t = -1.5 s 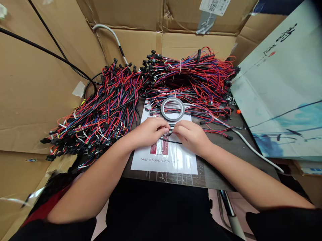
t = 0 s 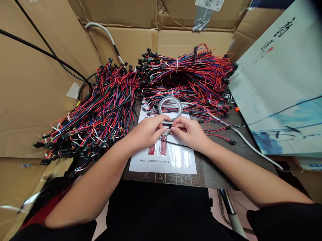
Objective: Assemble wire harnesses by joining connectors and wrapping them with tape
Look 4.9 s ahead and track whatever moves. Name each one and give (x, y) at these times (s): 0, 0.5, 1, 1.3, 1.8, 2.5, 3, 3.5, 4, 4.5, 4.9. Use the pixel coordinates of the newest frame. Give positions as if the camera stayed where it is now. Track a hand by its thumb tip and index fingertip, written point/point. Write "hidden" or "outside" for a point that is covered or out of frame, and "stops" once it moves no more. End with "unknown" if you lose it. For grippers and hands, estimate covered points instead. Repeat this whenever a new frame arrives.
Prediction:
left hand: (165, 129)/(171, 123) (166, 128)/(168, 124) (166, 129)/(168, 129) (165, 129)/(170, 126) (167, 132)/(165, 133) (167, 130)/(169, 129) (169, 132)/(164, 133) (170, 133)/(167, 134) (167, 131)/(167, 132) stops
right hand: (172, 129)/(173, 128) (173, 130)/(172, 129) (172, 129)/(171, 132) (172, 130)/(173, 133) (171, 131)/(173, 134) (172, 131)/(173, 133) (172, 132)/(172, 134) (172, 134)/(173, 137) (178, 127)/(179, 128) (179, 119)/(175, 116) (175, 127)/(174, 124)

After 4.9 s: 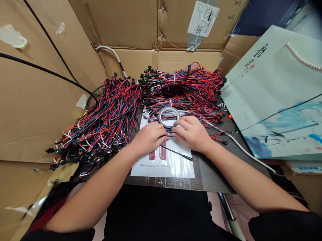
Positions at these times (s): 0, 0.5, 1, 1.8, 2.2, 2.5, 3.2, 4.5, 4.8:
roll of black tape with grey sides: (169, 117) (169, 117) (169, 117) (169, 117) (169, 117) (168, 117) (190, 131) (188, 127) (188, 128)
red and black wire harness with connectors: (171, 135) (171, 135) (170, 135) (170, 136) (170, 135) (172, 134) (185, 130) stops
left hand: (169, 137)/(168, 137) (168, 137)/(168, 138) (168, 138)/(167, 139) (168, 137)/(166, 139) (168, 137)/(167, 138) (166, 136)/(167, 135) (172, 132)/(181, 128) (179, 134)/(188, 123) (179, 132)/(186, 126)
right hand: (174, 134)/(172, 131) (177, 137)/(173, 135) (173, 137)/(173, 137) (171, 138)/(173, 139) (175, 134)/(173, 133) (177, 124)/(174, 123) (200, 144)/(195, 127) (198, 129)/(195, 124) (190, 137)/(192, 127)

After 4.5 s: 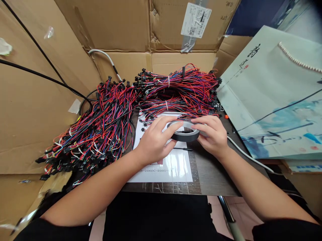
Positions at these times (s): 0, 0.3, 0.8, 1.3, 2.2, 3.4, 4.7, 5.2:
roll of black tape with grey sides: (184, 131) (184, 132) (190, 136) (192, 136) (190, 147) (169, 127) (166, 126) (166, 126)
left hand: (175, 138)/(184, 127) (174, 136)/(181, 130) (179, 141)/(185, 134) (180, 143)/(182, 137) (180, 147)/(180, 146) (177, 139)/(170, 138) (173, 134)/(174, 135) (174, 134)/(176, 134)
right hand: (194, 132)/(191, 128) (186, 141)/(187, 130) (187, 141)/(190, 138) (187, 142)/(191, 136) (196, 140)/(190, 139) (179, 139)/(177, 121) (180, 139)/(177, 122) (182, 136)/(184, 131)

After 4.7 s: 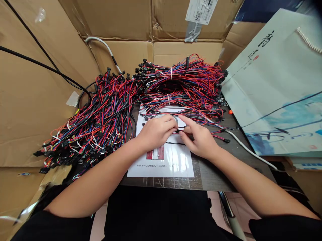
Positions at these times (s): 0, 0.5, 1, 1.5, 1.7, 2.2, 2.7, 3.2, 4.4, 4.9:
roll of black tape with grey sides: (168, 120) (168, 120) (166, 121) (167, 121) (166, 121) (167, 122) (166, 120) (162, 117) (164, 112) (164, 112)
red and black wire harness with connectors: (179, 132) (179, 132) (179, 132) (179, 132) (179, 132) (179, 132) (179, 132) (179, 132) (184, 130) (186, 131)
left hand: (175, 129)/(176, 130) (176, 129)/(178, 129) (176, 130)/(179, 129) (175, 128)/(178, 128) (175, 128)/(178, 129) (176, 128)/(177, 130) (176, 128)/(180, 118) (173, 126)/(173, 123) (182, 129)/(179, 134) (182, 134)/(185, 133)
right hand: (182, 134)/(180, 116) (185, 131)/(186, 126) (179, 132)/(184, 136) (179, 131)/(184, 134) (179, 131)/(185, 135) (179, 132)/(185, 136) (178, 132)/(184, 134) (184, 141)/(175, 138) (194, 125)/(191, 109) (189, 132)/(188, 133)

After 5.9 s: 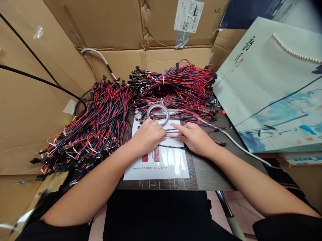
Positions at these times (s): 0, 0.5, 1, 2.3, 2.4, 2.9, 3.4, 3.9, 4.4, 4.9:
red and black wire harness with connectors: (174, 134) (177, 132) (188, 133) stops
small piece of black tape: (182, 133) (187, 131) stops
left hand: (167, 137)/(164, 136) (166, 134)/(164, 134) (189, 136)/(188, 137) (187, 134)/(187, 136) stops
right hand: (180, 136)/(171, 124) (193, 134)/(184, 123) (193, 135)/(186, 123) (194, 134)/(193, 134) (194, 134)/(192, 135) (192, 134)/(191, 134) (192, 134)/(188, 127) (194, 134)/(191, 134) stops

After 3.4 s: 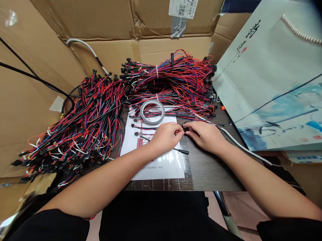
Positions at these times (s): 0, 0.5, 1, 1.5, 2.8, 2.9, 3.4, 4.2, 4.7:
left hand: (183, 132)/(184, 135) (183, 132)/(184, 134) (184, 132)/(184, 134) (183, 132)/(184, 133) (183, 131)/(183, 133) (183, 131)/(184, 133) (182, 131)/(182, 133) (181, 130)/(181, 127) (181, 130)/(184, 129)
right hand: (188, 132)/(183, 125) (190, 132)/(187, 132) (189, 133)/(187, 133) (188, 132)/(187, 133) (189, 133)/(187, 134) (189, 132)/(187, 134) (188, 130)/(187, 131) stops

